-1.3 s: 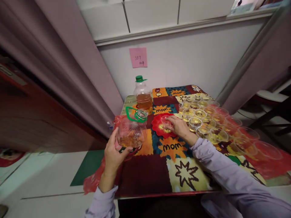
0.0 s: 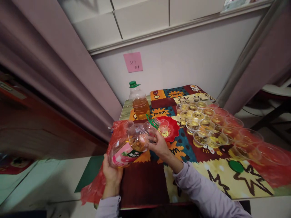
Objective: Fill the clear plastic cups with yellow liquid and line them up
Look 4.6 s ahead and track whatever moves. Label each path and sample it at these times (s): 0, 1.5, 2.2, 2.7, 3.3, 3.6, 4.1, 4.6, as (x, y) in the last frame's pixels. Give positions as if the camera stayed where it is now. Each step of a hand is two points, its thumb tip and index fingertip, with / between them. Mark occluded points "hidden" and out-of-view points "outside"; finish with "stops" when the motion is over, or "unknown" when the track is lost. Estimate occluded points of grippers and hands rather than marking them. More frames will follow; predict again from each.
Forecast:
open plastic bottle with pink label and green handle: (130, 144) (127, 142) (128, 140) stops
left hand: (106, 152)/(116, 148) (102, 139)/(105, 139) (104, 136)/(107, 136) (106, 134)/(107, 136) stops
right hand: (142, 145)/(147, 129) (146, 133)/(146, 125) (148, 131)/(147, 125) (149, 131)/(147, 125) stops

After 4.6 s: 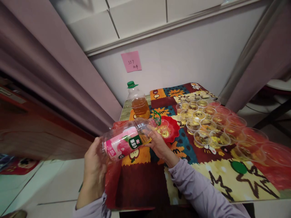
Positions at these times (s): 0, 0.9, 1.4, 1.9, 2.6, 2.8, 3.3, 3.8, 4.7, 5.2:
open plastic bottle with pink label and green handle: (127, 140) (127, 141) (127, 141) (127, 141) (128, 146) (125, 144) (126, 144) (123, 146) (119, 148) (117, 151)
clear plastic cup: (164, 128) (164, 128) (164, 128) (164, 128) (164, 128) (164, 128) (164, 128) (162, 126) (172, 99) (175, 102)
right hand: (149, 132)/(147, 126) (149, 132)/(146, 126) (149, 132)/(146, 128) (149, 132)/(146, 127) (136, 145)/(142, 130) (128, 152)/(135, 134) (164, 121)/(161, 113) (161, 131)/(157, 121) (169, 99)/(171, 94) (172, 105)/(175, 101)

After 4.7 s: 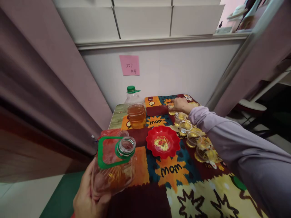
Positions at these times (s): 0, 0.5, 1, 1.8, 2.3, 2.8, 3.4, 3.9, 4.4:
open plastic bottle with pink label and green handle: (114, 170) (110, 173) (108, 172) (106, 172) (109, 171) (110, 174) (115, 170) (124, 167) (131, 170)
clear plastic cup: (171, 109) (173, 112) (172, 112) (174, 116) stops
clear plastic cup: (124, 136) (124, 136) (124, 136) (124, 136) (126, 137) (123, 131) (162, 138) stops
left hand: (108, 187)/(95, 160) (103, 188)/(92, 168) (97, 198)/(90, 170) (95, 198)/(90, 170) (97, 201)/(90, 165) (101, 200)/(91, 163) (108, 195)/(95, 161) (121, 191)/(104, 157) unknown
right hand: (169, 108)/(171, 104) (170, 115)/(173, 110) (170, 113)/(173, 110) (168, 113)/(174, 109) (124, 144)/(121, 141) (123, 137)/(123, 139) (163, 140)/(163, 143) (155, 169)/(154, 147) (142, 181)/(149, 145)

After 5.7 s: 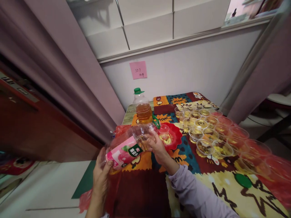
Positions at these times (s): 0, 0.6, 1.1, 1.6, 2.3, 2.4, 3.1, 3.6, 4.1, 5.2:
left hand: (111, 157)/(105, 148) (114, 151)/(107, 144) (115, 151)/(107, 143) (115, 149)/(107, 141) stops
right hand: (146, 139)/(148, 130) (150, 136)/(149, 129) (151, 136)/(149, 130) stops

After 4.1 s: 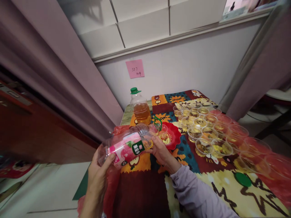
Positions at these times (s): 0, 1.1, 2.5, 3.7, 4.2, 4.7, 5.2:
open plastic bottle with pink label and green handle: (129, 145) (128, 145) (129, 145) (125, 149) (123, 153) (122, 154) (120, 152)
clear plastic cup: (163, 133) (163, 133) (163, 133) (163, 133) (163, 133) (163, 132) (232, 161)
left hand: (114, 150)/(104, 143) (113, 150)/(104, 144) (114, 152)/(106, 145) (118, 170)/(107, 145) (119, 173)/(110, 145) (117, 173)/(109, 145) (118, 168)/(109, 144)
right hand: (152, 136)/(148, 132) (151, 137)/(147, 133) (152, 137)/(148, 132) (125, 162)/(133, 141) (160, 133)/(160, 122) (160, 133)/(160, 121) (226, 160)/(230, 138)

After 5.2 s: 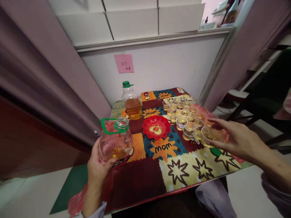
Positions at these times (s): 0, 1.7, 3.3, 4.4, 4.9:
open plastic bottle with pink label and green handle: (116, 143) (112, 148) (124, 147) (121, 140) (124, 137)
clear plastic cup: (209, 137) (201, 145) stops
clear plastic cup: hidden (126, 125) (154, 126) stops
left hand: (117, 156)/(102, 137) (108, 164)/(98, 142) unknown
right hand: (205, 136)/(207, 120) (125, 131)/(124, 131) (136, 143)/(139, 125) (139, 131)/(138, 124) (140, 130)/(140, 125)

